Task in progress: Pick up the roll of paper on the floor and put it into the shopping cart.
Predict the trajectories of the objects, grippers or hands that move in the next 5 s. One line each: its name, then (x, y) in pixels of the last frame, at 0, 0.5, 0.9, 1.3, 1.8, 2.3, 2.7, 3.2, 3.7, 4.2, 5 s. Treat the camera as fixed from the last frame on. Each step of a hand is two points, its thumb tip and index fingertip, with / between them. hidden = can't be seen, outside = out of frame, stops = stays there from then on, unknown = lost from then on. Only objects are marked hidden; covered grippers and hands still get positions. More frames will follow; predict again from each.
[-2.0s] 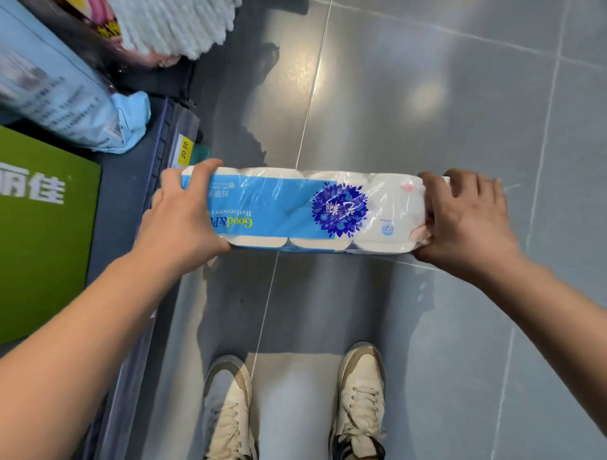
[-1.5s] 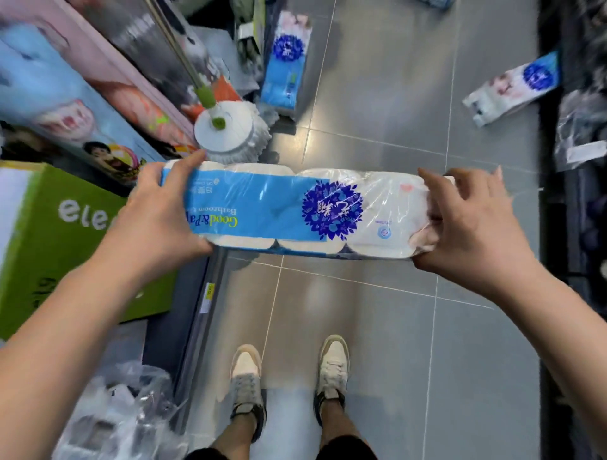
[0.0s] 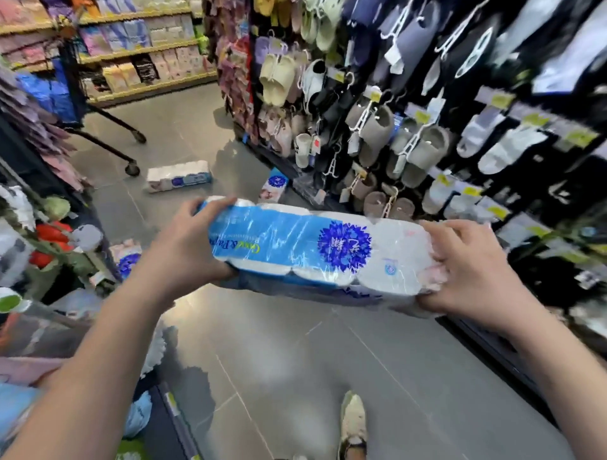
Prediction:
blue and white toilet paper pack: (321, 254) (496, 335) outside outside hidden hidden hidden hidden hidden outside outside
left hand: (240, 276)/(235, 199) (433, 330)/(459, 246) outside outside unknown
right hand: (422, 301)/(419, 228) outside outside unknown

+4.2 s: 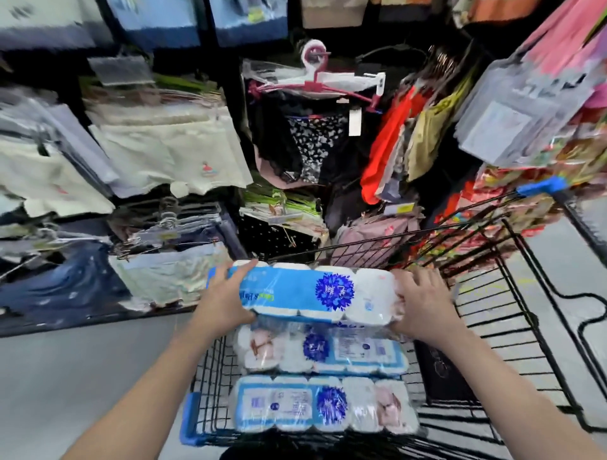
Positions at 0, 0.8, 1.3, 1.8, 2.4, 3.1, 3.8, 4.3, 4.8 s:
blue and white toilet paper pack: (318, 293) (315, 301) (323, 300) (322, 300) (61, 304) stops
black shopping cart with blue corners: (398, 337) (398, 337) (398, 337) (398, 337) (398, 337) (402, 356) (345, 377) (236, 425) (98, 453)
left hand: (254, 319)/(255, 259) (261, 320)/(262, 275) (260, 314)/(262, 284) (263, 325)/(259, 293) (287, 384)/(278, 345) (303, 454)/(295, 459) outside outside outside
right hand: (384, 331)/(398, 277) (367, 323)/(373, 287) (360, 313)/(357, 292) (349, 310)/(350, 287) (366, 400)/(362, 373) outside outside outside outside

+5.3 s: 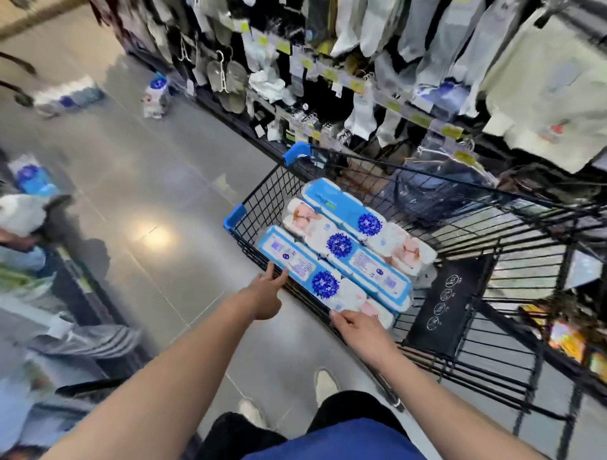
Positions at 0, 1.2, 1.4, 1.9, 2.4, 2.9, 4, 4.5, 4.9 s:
black shopping cart with blue corners: (398, 285) (248, 148) (238, 134) (195, 102) (182, 92) (158, 75) hidden hidden hidden
left hand: (269, 299)/(286, 267) (166, 162)/(187, 154) (160, 151)/(180, 143) (138, 124)/(157, 127) (131, 118)/(142, 125) (93, 80)/(105, 80) outside outside outside
right hand: (331, 311)/(332, 330) (209, 178)/(215, 195) (201, 165)/(208, 183) (164, 128)/(180, 155) (159, 131)/(175, 146) (108, 70)/(118, 72) outside outside outside

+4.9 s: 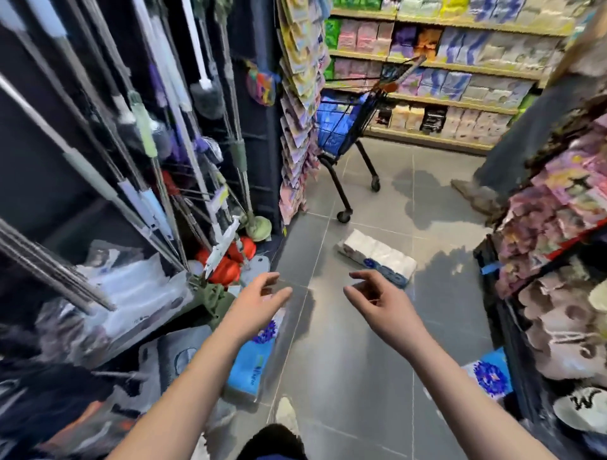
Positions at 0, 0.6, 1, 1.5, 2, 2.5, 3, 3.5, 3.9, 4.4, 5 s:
blue and white toilet paper pack: (258, 349) (258, 349) (258, 349) (258, 349) (258, 349) (263, 336) (275, 340) (270, 335) (279, 335) (283, 340) (268, 328)
left hand: (290, 290)/(281, 277) (221, 248)/(212, 247) (216, 281)/(204, 291) (245, 325)/(235, 335) (247, 366)/(237, 385) (251, 374)/(244, 385) (254, 366)/(247, 383) (250, 359)/(240, 374) (275, 375)/(242, 378) (278, 372)/(256, 365) (264, 367)/(231, 360)
right hand: (346, 288)/(347, 278) (264, 227)/(265, 222) (254, 227)/(254, 225) (265, 264)/(265, 262) (271, 302)/(276, 291) (276, 307)/(279, 298) (279, 311)/(287, 302) (274, 304)/(279, 294) (301, 316)/(292, 290) (306, 316)/(289, 306) (297, 297)/(275, 285)

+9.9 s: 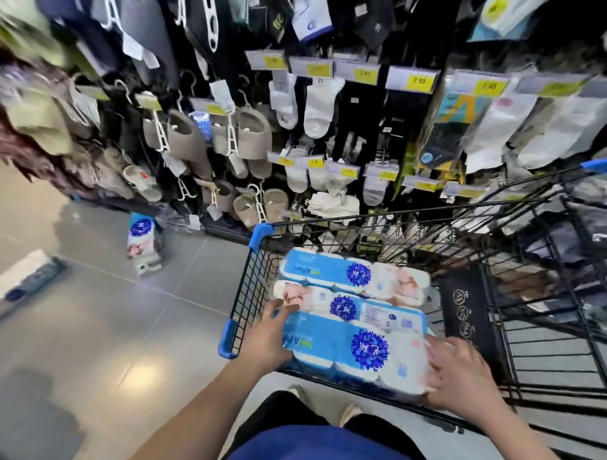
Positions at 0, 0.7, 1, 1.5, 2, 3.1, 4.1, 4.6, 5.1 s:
left hand: (292, 355)/(297, 306) (264, 282)/(249, 258) (164, 242)/(157, 225) outside outside outside outside (53, 245)/(55, 248) (86, 251)/(88, 255)
right hand: (422, 394)/(425, 332) (332, 289)/(346, 258) (242, 222)/(238, 201) (99, 260)/(92, 245) outside outside outside (102, 227)/(111, 226) (134, 244)/(140, 238)

